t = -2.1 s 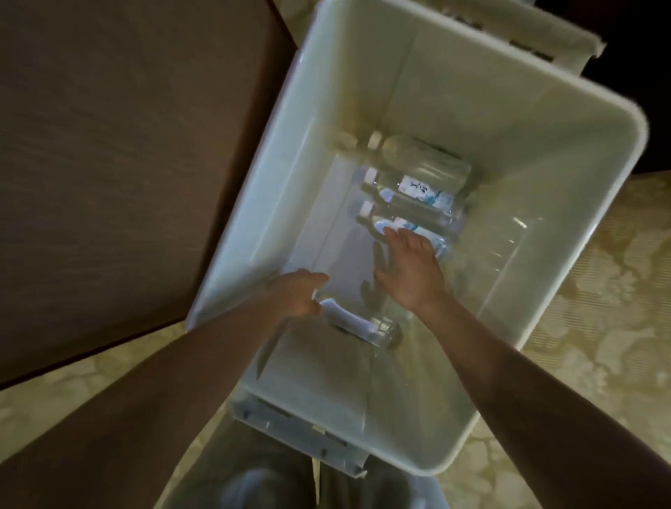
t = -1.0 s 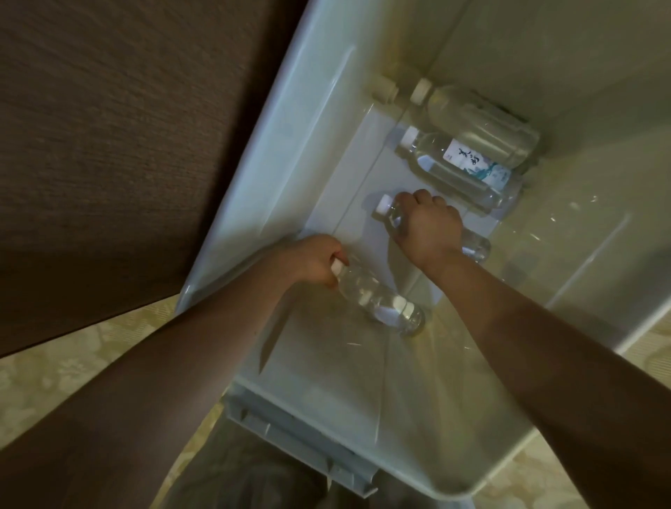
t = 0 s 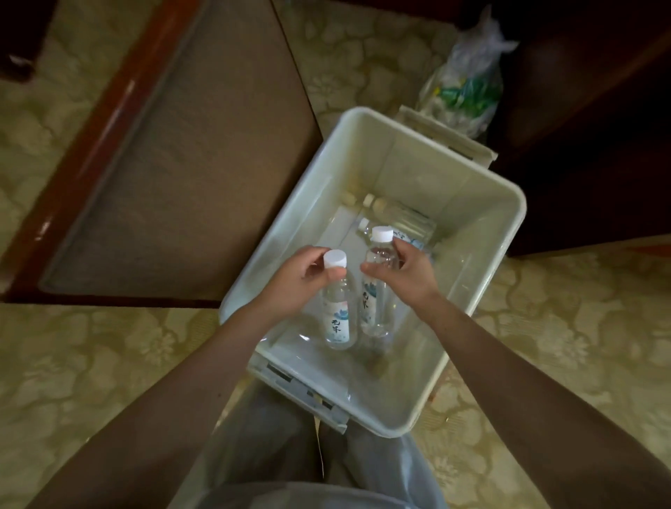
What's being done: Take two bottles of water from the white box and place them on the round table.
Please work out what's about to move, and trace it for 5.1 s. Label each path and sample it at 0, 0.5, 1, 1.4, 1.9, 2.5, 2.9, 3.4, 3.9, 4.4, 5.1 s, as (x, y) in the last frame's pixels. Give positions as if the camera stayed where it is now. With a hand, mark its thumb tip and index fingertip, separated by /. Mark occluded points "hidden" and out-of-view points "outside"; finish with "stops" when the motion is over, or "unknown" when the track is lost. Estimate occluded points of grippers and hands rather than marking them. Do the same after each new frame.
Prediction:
water bottle with blue label: (337, 302) (242, 383) outside outside hidden hidden hidden hidden hidden outside outside
water bottle with blue label: (379, 283) (304, 366) outside outside outside outside outside outside outside outside outside
left hand: (346, 269)/(341, 261) (241, 289)/(246, 287) outside unknown
right hand: (362, 265)/(372, 249) (288, 293)/(288, 307) outside outside unknown

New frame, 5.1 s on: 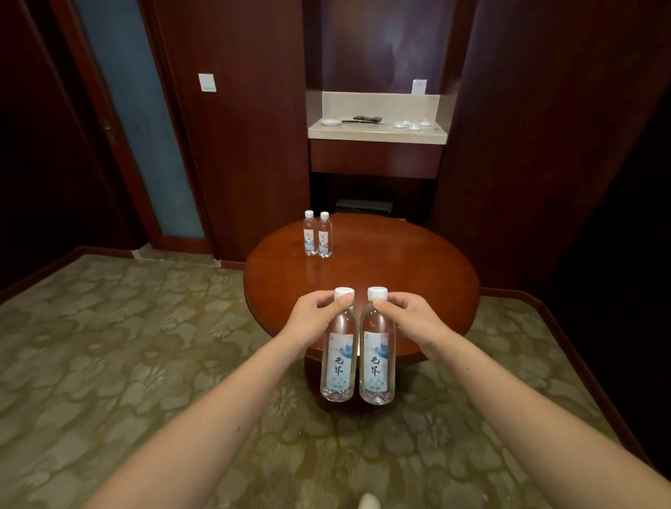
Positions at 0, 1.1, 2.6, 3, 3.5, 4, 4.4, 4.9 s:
water bottle with blue label: (340, 347) (348, 247) (346, 242) (341, 235) stops
water bottle with blue label: (377, 348) (365, 249) (361, 237) (355, 231) (355, 233) (354, 234) stops
left hand: (352, 294)/(354, 297) (353, 227)/(354, 226) (349, 227)/(350, 222) (344, 220)/(344, 216) (344, 221)/(338, 217) (343, 223)/(339, 218) (341, 221)/(344, 212) (343, 239)/(340, 215)
right hand: (374, 301)/(366, 307) (365, 233)/(364, 227) (360, 228)/(359, 222) (355, 224)/(353, 217) (354, 224)/(353, 218) (354, 225)/(352, 220) (351, 229)/(356, 219) (355, 238)/(366, 222)

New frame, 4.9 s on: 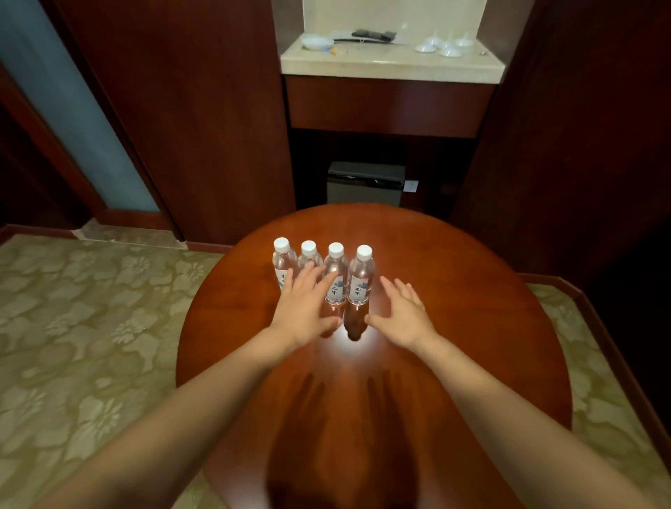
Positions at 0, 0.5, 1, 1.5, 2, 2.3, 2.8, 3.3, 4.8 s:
left hand: (342, 317)/(335, 265) (346, 411)/(322, 349) outside/(387, 421) unknown
right hand: (366, 315)/(383, 273) (366, 416)/(387, 350) outside/(489, 478) unknown

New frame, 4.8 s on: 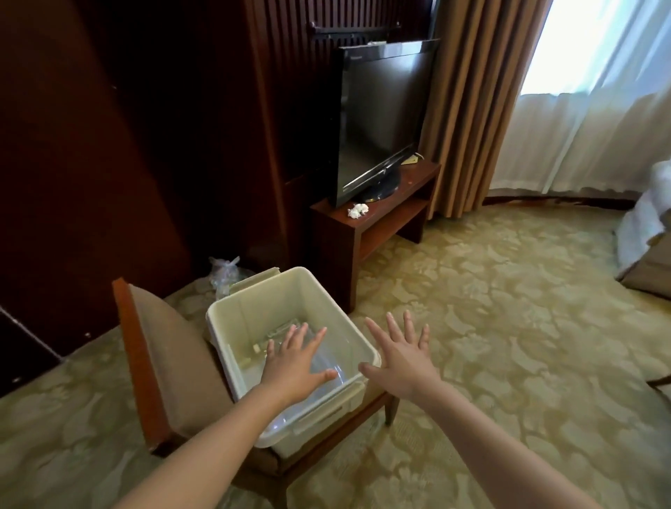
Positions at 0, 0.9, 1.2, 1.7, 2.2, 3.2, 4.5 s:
water bottle with teal floral label: hidden (293, 342) (293, 342) (293, 342) (293, 342) (295, 350) (307, 329)
water bottle with teal floral label: (281, 338) (281, 338) (281, 338) (281, 338) (281, 338) (278, 341) (299, 303)
left hand: (336, 366)/(322, 322) (324, 300)/(291, 296) (305, 308)/(272, 311) (296, 322)/(267, 340) (295, 327)/(279, 353) (286, 342)/(268, 371) (299, 321)/(284, 350)
right hand: (358, 360)/(367, 313) (340, 287)/(318, 263) (318, 284)/(294, 267) (298, 309)/(269, 308) (288, 324)/(265, 331) (267, 351)/(259, 361) (287, 319)/(281, 319)

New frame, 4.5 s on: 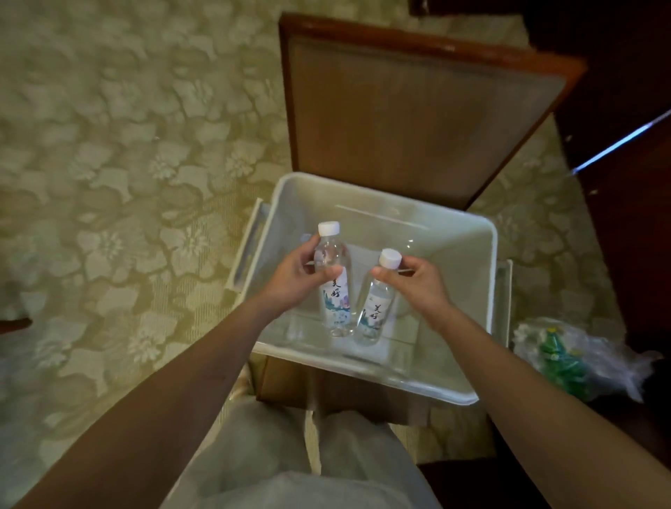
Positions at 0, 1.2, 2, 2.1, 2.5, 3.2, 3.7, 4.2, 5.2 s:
water bottle with teal floral label: (334, 281) outside outside outside outside outside outside outside outside
water bottle with teal floral label: (377, 298) outside outside outside outside outside outside outside outside
left hand: (345, 271)/(336, 240) outside outside outside outside outside outside outside outside
right hand: (372, 272)/(377, 265) outside outside outside outside outside outside outside outside

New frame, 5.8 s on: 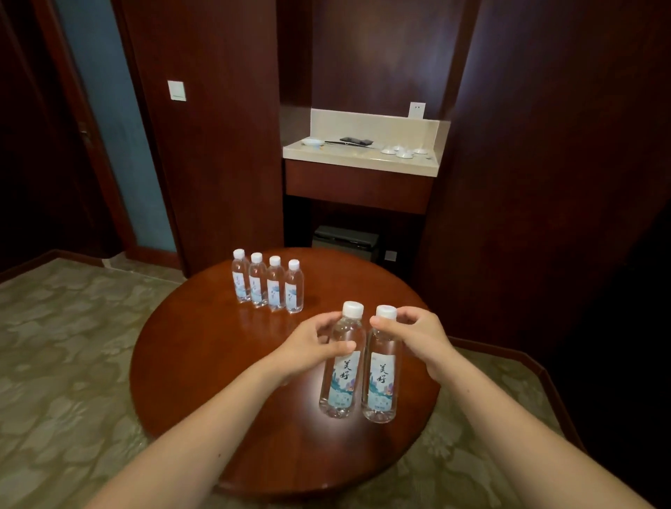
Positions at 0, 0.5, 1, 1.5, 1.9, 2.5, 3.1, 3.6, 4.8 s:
water bottle with teal floral label: (343, 362) (338, 294) (336, 298) (333, 301) (333, 300) (325, 289) (314, 284) (313, 285) (311, 277)
water bottle with teal floral label: (382, 366) (361, 297) (355, 292) (353, 296) (353, 299) (344, 287) (332, 279) stops
left hand: (357, 347)/(351, 314) (344, 297)/(343, 275) (332, 306)/(334, 286) (333, 306)/(336, 289) (333, 290)/(335, 279) (325, 278)/(326, 273) (314, 274)/(310, 266) (314, 276)/(310, 268) (310, 309)/(300, 272)
right hand: (370, 322)/(378, 320) (355, 282)/(362, 280) (349, 294)/(356, 284) (349, 298)/(354, 288) (354, 298)/(354, 290) (345, 286)/(343, 278) (330, 277)/(330, 269) (331, 279)/(330, 271) (322, 310)/(340, 278)

